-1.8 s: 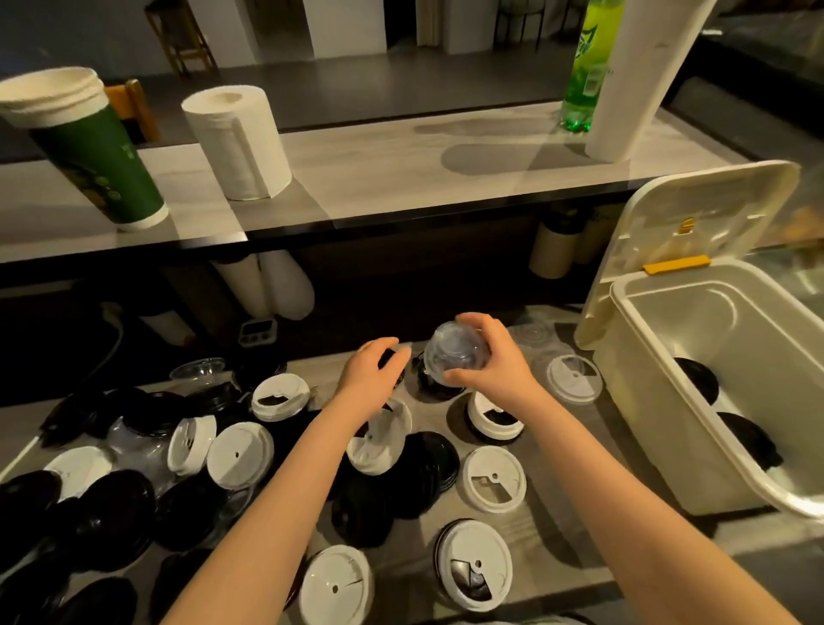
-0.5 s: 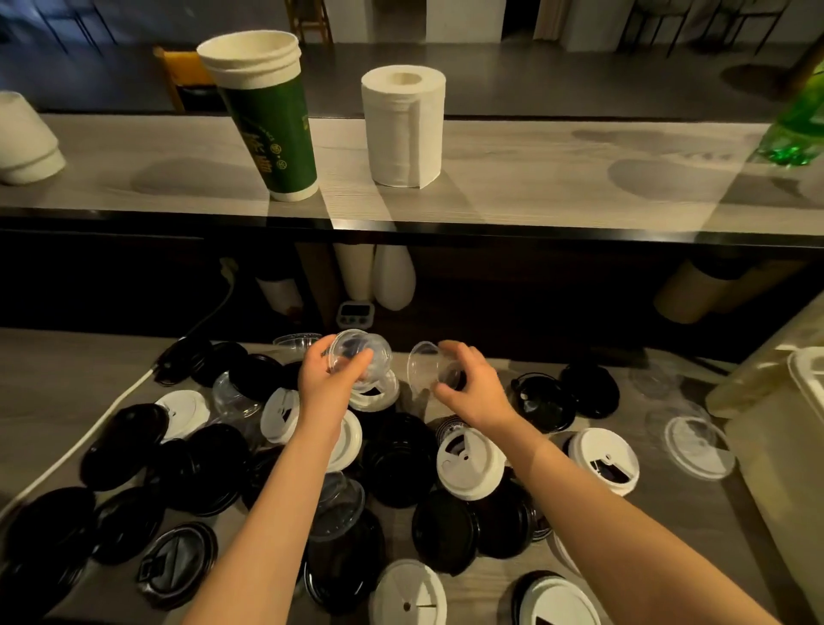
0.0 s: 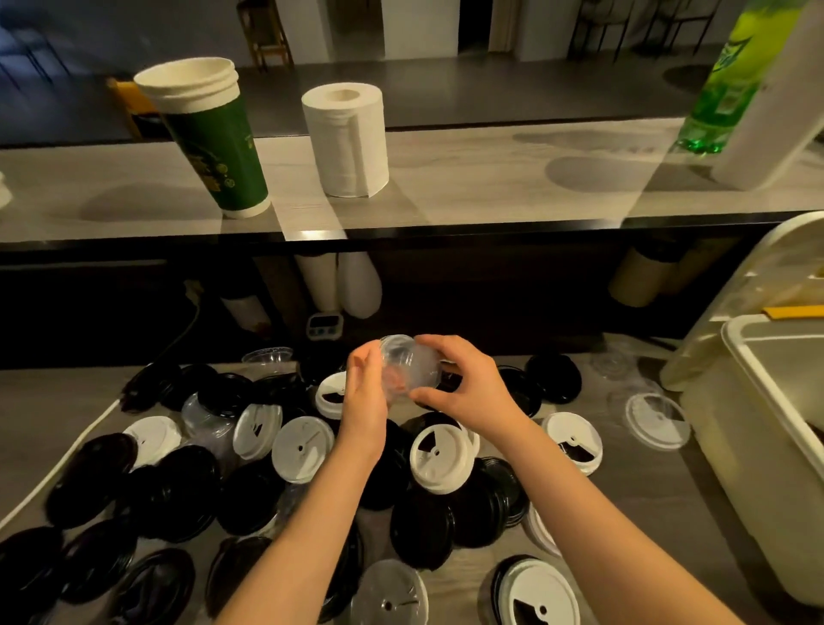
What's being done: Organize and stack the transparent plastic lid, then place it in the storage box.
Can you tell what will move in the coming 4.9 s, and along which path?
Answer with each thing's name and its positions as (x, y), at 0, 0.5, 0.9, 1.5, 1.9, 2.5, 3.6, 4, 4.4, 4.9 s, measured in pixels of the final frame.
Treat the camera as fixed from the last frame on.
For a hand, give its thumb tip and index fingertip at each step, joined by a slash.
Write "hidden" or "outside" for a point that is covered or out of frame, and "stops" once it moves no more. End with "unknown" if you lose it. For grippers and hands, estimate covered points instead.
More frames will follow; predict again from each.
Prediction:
stack of clear plastic lids: (400, 365) (498, 357) (513, 359) (507, 371) (496, 370) (478, 357) (491, 369) (520, 410) (709, 412) outside
clear plastic lid: (623, 397) (622, 398) (621, 398) (527, 379) hidden hidden hidden hidden hidden hidden
clear plastic lid: (612, 363) (612, 363) (612, 363) (612, 363) (612, 363) (593, 366) (518, 372) hidden hidden hidden
left hand: (377, 344)/(388, 340) (480, 340)/(487, 337) (498, 342)/(500, 338) (485, 351)/(497, 350) (482, 349)/(487, 350) (460, 340)/(467, 333) (478, 349)/(479, 346) (491, 380)/(501, 383) (651, 372)/(669, 379) (814, 414)/(763, 352)
right hand: (406, 391)/(414, 335) (579, 363)/(583, 345) (612, 405)/(627, 369) (507, 394)/(523, 343) (496, 404)/(504, 341) (586, 379)/(594, 341) (505, 393)/(527, 339) (502, 444)/(517, 367) (681, 441)/(712, 366) outside

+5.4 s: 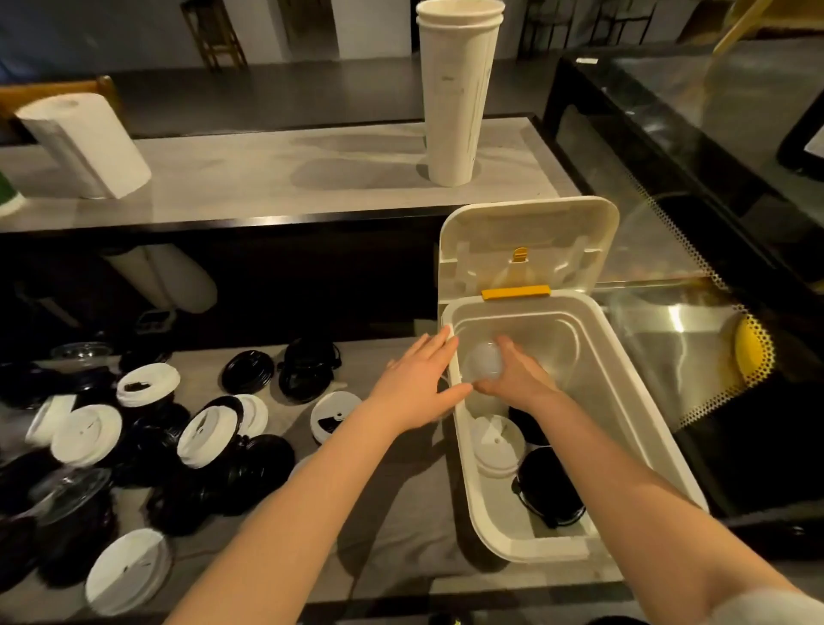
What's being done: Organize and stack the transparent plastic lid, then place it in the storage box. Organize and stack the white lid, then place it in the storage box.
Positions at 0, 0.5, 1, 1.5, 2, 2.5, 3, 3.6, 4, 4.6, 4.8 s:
white cup lid: (430, 395) (430, 395) (417, 394) (420, 395) (413, 402) (384, 324) (516, 398) (492, 444) (492, 444) (502, 446) (502, 446)
white cup lid: (336, 416) (336, 416) (341, 418) (344, 432) (320, 346) (308, 337) (406, 350) (409, 366) (414, 371) (446, 360) (458, 363)
black cup lid: hidden hidden hidden hidden hidden hidden hidden hidden (444, 383) (503, 357) (553, 378)
left hand: (470, 383)/(457, 330) (372, 373)/(358, 343) (348, 432)/(332, 382) (341, 458)/(346, 388) (327, 370)/(309, 307) (318, 354)/(297, 306) (423, 371)/(390, 312) (428, 384)/(392, 332) (434, 385)/(399, 340) (468, 381)/(430, 325) (477, 386)/(440, 318)
right hand: (472, 385)/(496, 336) (458, 349)/(464, 321) (397, 414)/(411, 372) (401, 420)/(413, 389) (392, 422)/(418, 377) (355, 341)/(396, 293) (490, 423)/(527, 366) (490, 475)/(485, 420) (488, 473)/(489, 423) (513, 345)/(507, 329) (558, 365)/(555, 347)

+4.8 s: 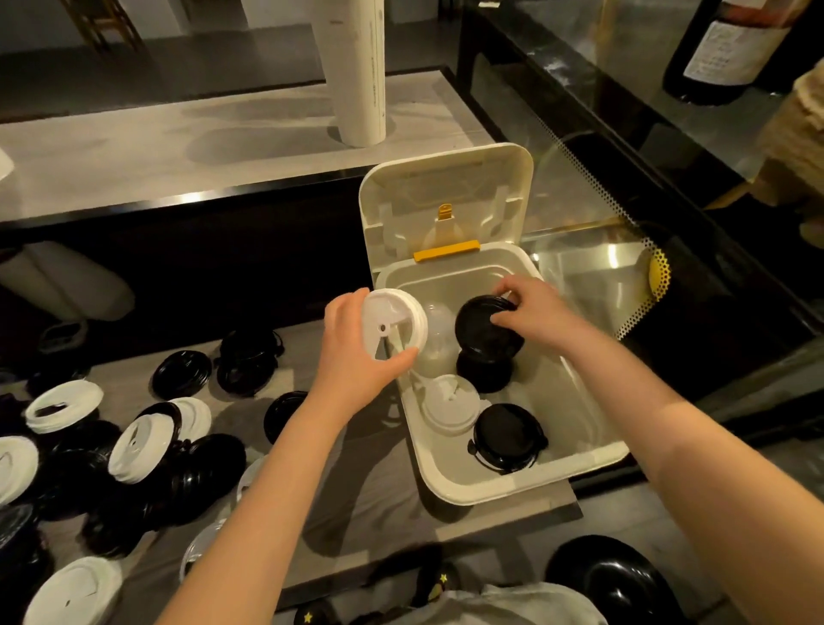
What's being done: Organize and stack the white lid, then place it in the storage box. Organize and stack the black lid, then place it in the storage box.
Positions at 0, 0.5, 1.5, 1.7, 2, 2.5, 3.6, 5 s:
white cup lid: (391, 326) (402, 324) (461, 375) (447, 387) (455, 396) stops
black cup lid: (488, 327) (486, 354) (483, 359) stops
black cup lid: (288, 417) (288, 417) (288, 417) (288, 417) (288, 417) (288, 417) (288, 417) (90, 416)
black lid with stopper strap: hidden hidden hidden hidden hidden hidden (193, 469) (157, 478)
left hand: (414, 346)/(369, 284) (426, 344)/(379, 280) (419, 356)/(393, 295) (418, 359)/(392, 302) (418, 359)/(392, 301) (415, 359)/(390, 304) (222, 417)/(209, 382) (56, 421)/(54, 416)
right hand: (492, 314)/(488, 298) (483, 335)/(471, 334) (467, 367)/(473, 360) (452, 383)/(461, 376) (461, 386)/(467, 384) (453, 400)/(455, 381) (288, 368)/(292, 345) (159, 487)/(200, 450)

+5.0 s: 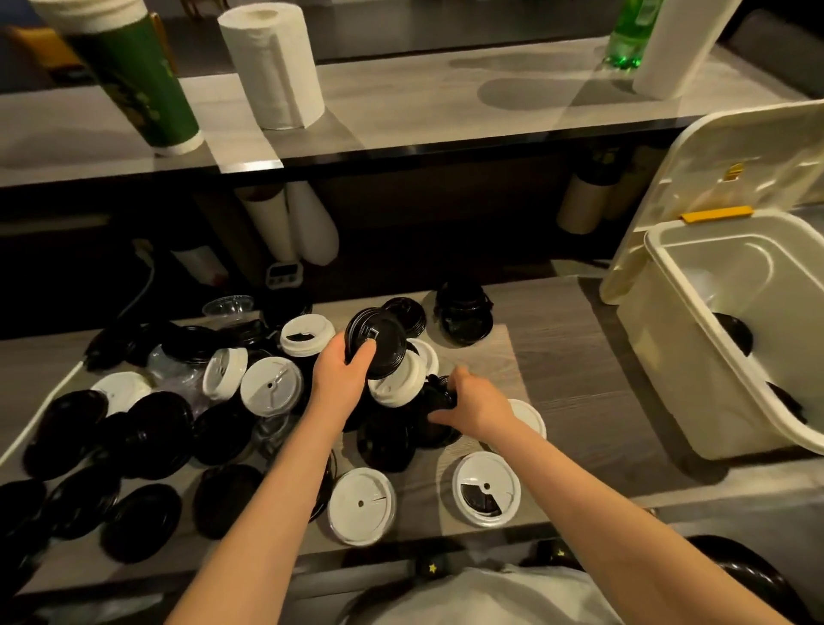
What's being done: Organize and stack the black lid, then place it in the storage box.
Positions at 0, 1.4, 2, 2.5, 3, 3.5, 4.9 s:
black cup lid: (376, 343) (624, 263) (688, 279) (720, 282) (783, 276) (725, 335) (727, 331)
black lid with stopper strap: (435, 406) (782, 258) (776, 400) (767, 410) stops
black cup lid: hidden hidden (548, 359) (548, 359) (548, 359) (548, 359) (476, 367)
left hand: (371, 341)/(374, 336) (633, 253)/(621, 233) (701, 268)/(677, 249) (730, 261)/(712, 249) (745, 256)/(700, 232) (718, 299)/(687, 256) (478, 397)/(471, 326)
right hand: (429, 415)/(452, 387) (799, 253)/(807, 238) (771, 382)/(749, 370) (775, 303)/(757, 280) (801, 301)/(781, 237) (741, 346)/(719, 312) (532, 450)/(517, 382)

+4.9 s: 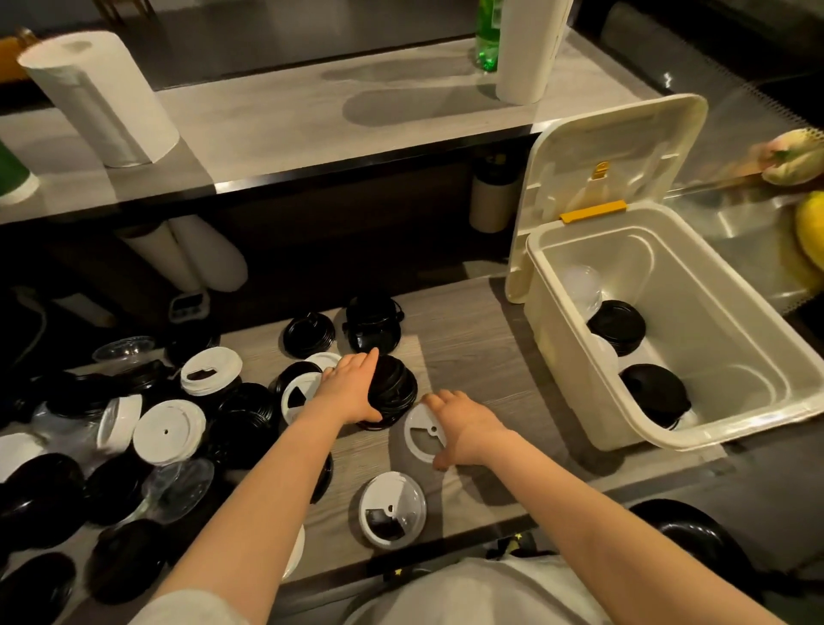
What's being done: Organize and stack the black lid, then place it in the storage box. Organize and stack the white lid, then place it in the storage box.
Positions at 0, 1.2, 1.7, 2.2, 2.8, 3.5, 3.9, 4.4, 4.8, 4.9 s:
white cup lid: (429, 432) (603, 348) (587, 358) (605, 356) stops
black cup lid: (384, 384) (540, 285) (553, 287) (635, 270) (674, 372) (659, 392) stops
white cup lid: (391, 509) (391, 509) (391, 509) (391, 509) (391, 509) (391, 509) (391, 509) (393, 515) (367, 471) (351, 449)
left hand: (383, 416)/(374, 343) (569, 319)/(505, 255) (575, 323)/(507, 246) (630, 310)/(600, 222) (611, 325)/(562, 264) (606, 322)/(563, 265) (466, 341)/(435, 304) (397, 545)/(381, 468) (383, 496)/(362, 418) (372, 471)/(341, 396)
right hand: (435, 464)/(423, 395) (607, 371)/(604, 329) (585, 380)/(577, 340) (631, 255)/(621, 238) (669, 358)/(652, 339) (645, 351)/(634, 337) (537, 298)/(529, 274) (424, 426)/(419, 399) (421, 435)/(419, 415) (413, 449)/(413, 419)

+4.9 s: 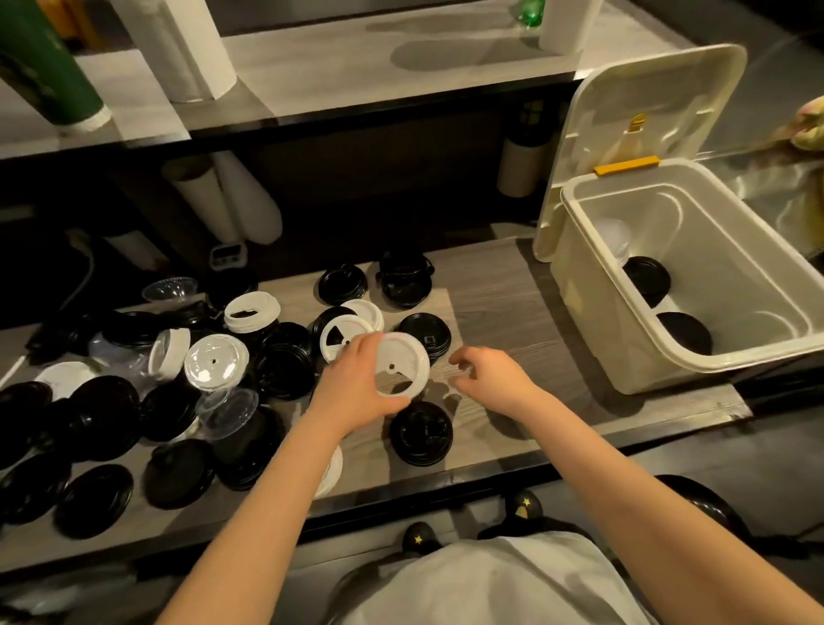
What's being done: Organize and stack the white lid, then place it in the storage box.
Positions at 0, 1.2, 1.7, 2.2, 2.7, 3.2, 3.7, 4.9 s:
white cup lid: (397, 366) (592, 220) (678, 195) (701, 193) (685, 258) (652, 282) (656, 287) hidden
black cup lid: (421, 433) (688, 212) (651, 275) stops
left hand: (412, 393)/(383, 327) (578, 264)/(536, 201) (644, 246)/(604, 189) (658, 250)/(625, 181) (648, 260)/(610, 196) (635, 260)/(598, 209) (635, 257)/(599, 211) (351, 347)/(335, 319)
right hand: (448, 379)/(447, 356) (659, 243)/(696, 182) (659, 291)/(643, 256) (650, 201)/(635, 207) (661, 274)/(658, 258) (633, 289)/(647, 287) (636, 279)/(654, 277) (395, 312)/(397, 301)

